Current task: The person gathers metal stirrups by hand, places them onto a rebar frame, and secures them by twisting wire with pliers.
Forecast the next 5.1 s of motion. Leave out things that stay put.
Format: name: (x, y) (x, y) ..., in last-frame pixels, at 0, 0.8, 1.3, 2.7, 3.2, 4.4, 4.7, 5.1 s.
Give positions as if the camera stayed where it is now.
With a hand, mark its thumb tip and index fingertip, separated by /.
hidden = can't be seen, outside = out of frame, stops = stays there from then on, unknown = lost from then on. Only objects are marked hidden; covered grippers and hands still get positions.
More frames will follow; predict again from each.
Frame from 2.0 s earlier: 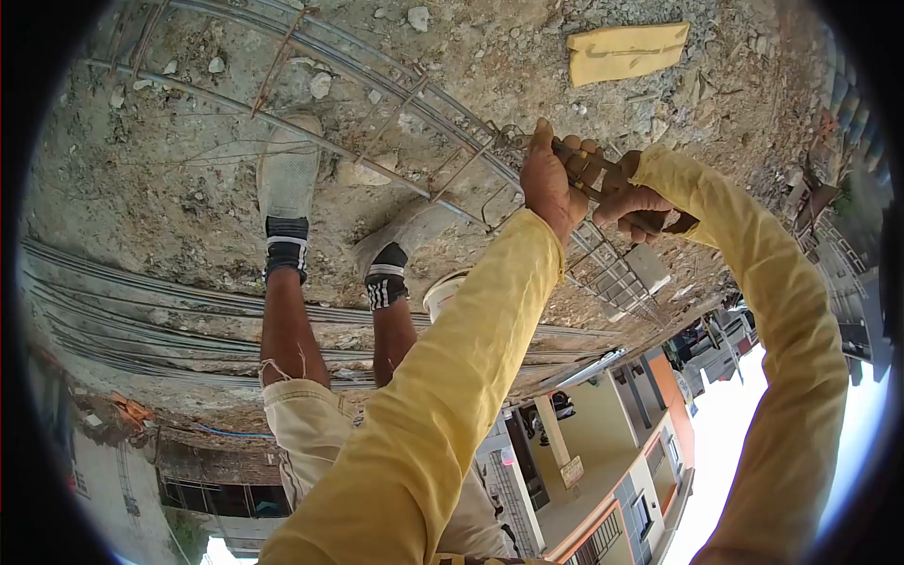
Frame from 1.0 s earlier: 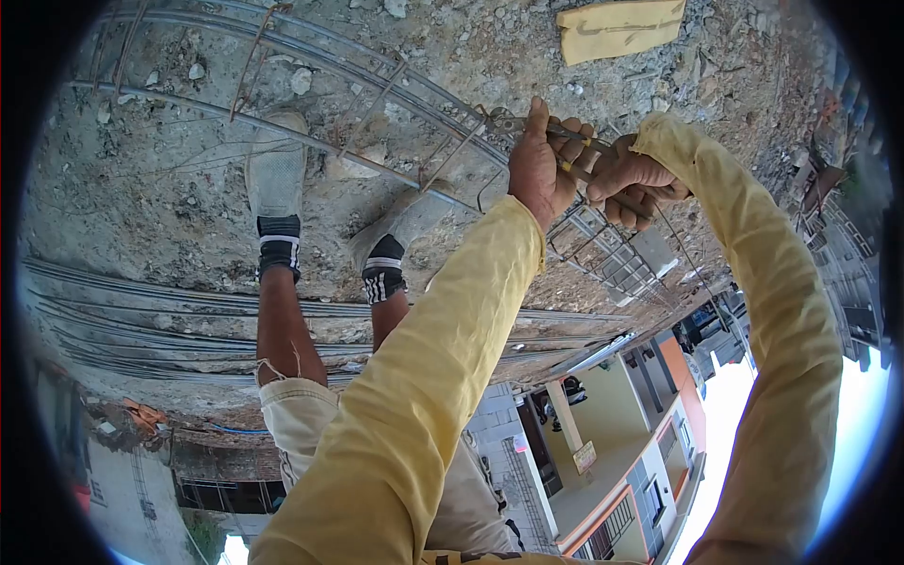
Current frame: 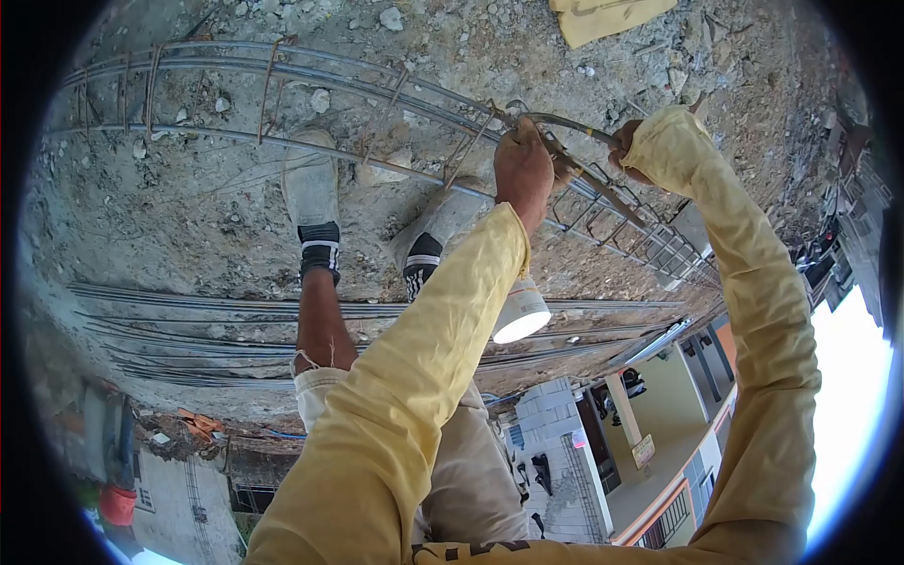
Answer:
long metal pliers with yellow marks: (572, 148) (681, 392) (626, 516) (367, 216) (365, 191) (372, 195) (371, 187) (374, 182)
left hand: (527, 119)/(542, 135) (514, 162)/(509, 175) (343, 247)/(347, 255) (373, 161)/(382, 137) (395, 155)/(394, 143) (355, 182)/(356, 156) (362, 155)/(355, 137) (361, 156)/(366, 146)
right hand: (620, 152)/(630, 142) (629, 412)/(649, 389) (624, 518)/(643, 504) (371, 194)/(370, 186) (365, 172)/(367, 164) (369, 175)/(367, 169) (367, 166)/(370, 167) (367, 168)/(371, 166)

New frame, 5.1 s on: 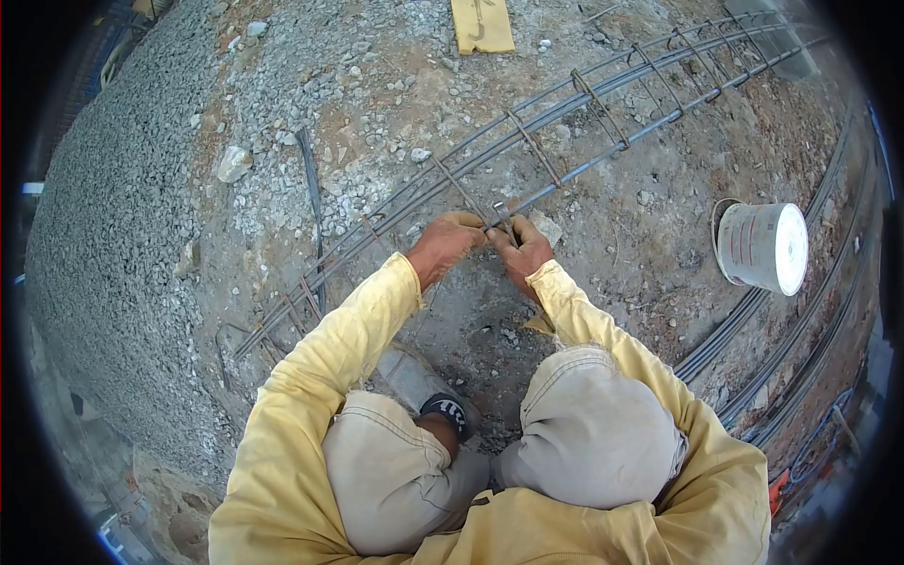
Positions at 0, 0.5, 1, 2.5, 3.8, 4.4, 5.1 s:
long metal pliers with yellow marks: (513, 243) (516, 248) (535, 284) (541, 252) (541, 282) (542, 269) (553, 286)
thin tie wire: (486, 230) (485, 234) (494, 232) (502, 227) (498, 242) stops
left hand: (483, 233)/(486, 229) (472, 254)/(477, 228) (481, 249)/(484, 225) (494, 220)/(489, 236) (494, 226)/(495, 241) stops
right hand: (491, 235)/(500, 235) (493, 235)/(500, 237) (516, 279)/(514, 276) (532, 237)/(536, 225) (566, 311)/(541, 272) (560, 296)/(538, 265) (547, 295)/(562, 318)

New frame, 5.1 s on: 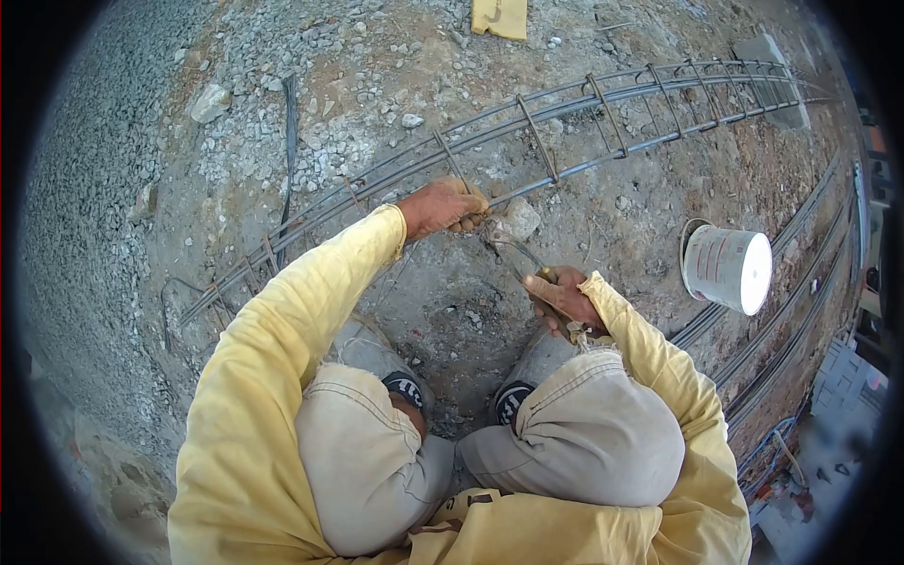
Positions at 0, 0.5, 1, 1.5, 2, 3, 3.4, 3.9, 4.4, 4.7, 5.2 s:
long metal pliers with yellow marks: (534, 271) (530, 267) (516, 282) (531, 264) (532, 256) (517, 256) (529, 264) (528, 255) (530, 258) (524, 265) (524, 271)
right hand: (529, 278)/(538, 304) (533, 292)/(557, 266) (531, 277)/(519, 301) (539, 300)/(553, 272) (548, 289)/(552, 273) (520, 280)/(510, 249) (529, 296)/(523, 258) (538, 290)/(527, 251) (526, 281)/(558, 277) (534, 270)/(534, 300) (527, 309)/(535, 311)

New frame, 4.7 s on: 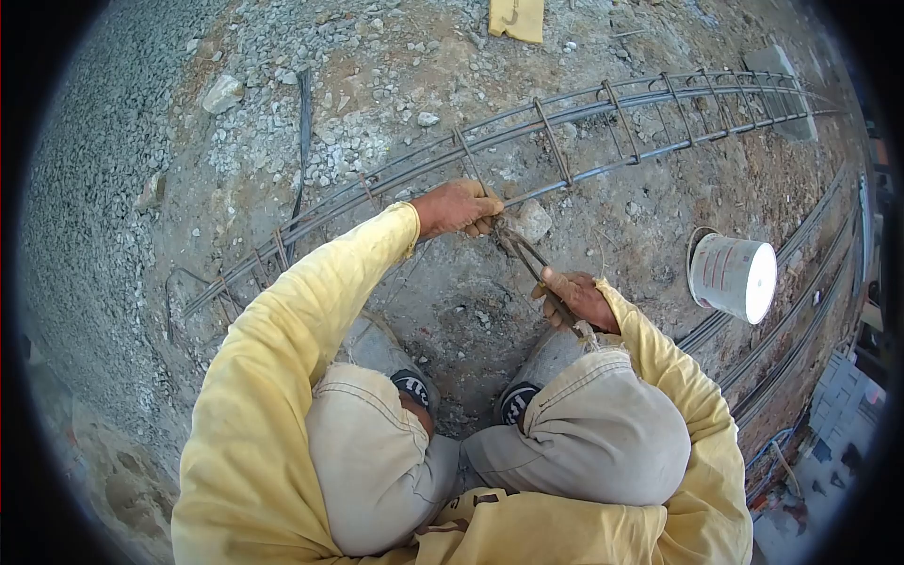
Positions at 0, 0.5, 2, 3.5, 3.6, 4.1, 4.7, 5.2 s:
left hand: (500, 207)/(496, 215) (501, 209)/(497, 217) (502, 207)/(498, 216) (502, 207)/(494, 216) (501, 207)/(494, 215) (502, 206)/(496, 216) (513, 263)/(490, 273) (539, 253)/(532, 263)
right hand: (547, 272)/(544, 302) (540, 310)/(546, 312) (545, 313)/(555, 319) (547, 306)/(562, 319) (547, 313)/(549, 319) (555, 287)/(557, 280) (555, 281)/(526, 294) (525, 316)/(508, 288)

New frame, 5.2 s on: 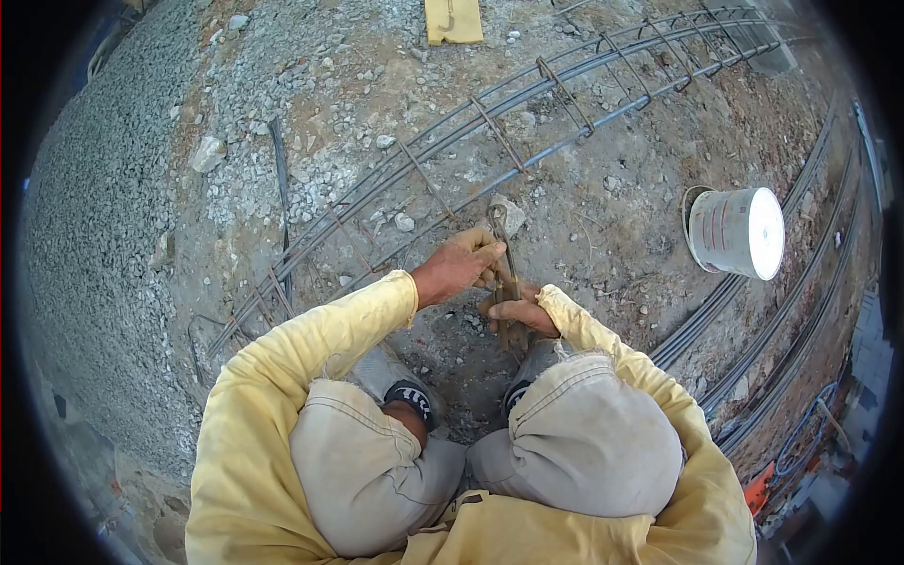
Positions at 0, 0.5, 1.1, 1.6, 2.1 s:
long metal pliers with yellow marks: (507, 275) (504, 262) (516, 256) stops
left hand: (500, 247)/(498, 259) (477, 216)/(481, 223) (396, 151)/(393, 159) (407, 130)/(405, 144) (401, 121)/(408, 134)
right hand: (500, 313)/(484, 287) (499, 260)/(492, 253) (511, 150)/(503, 144) (450, 122)/(452, 113) (408, 156)/(433, 149)

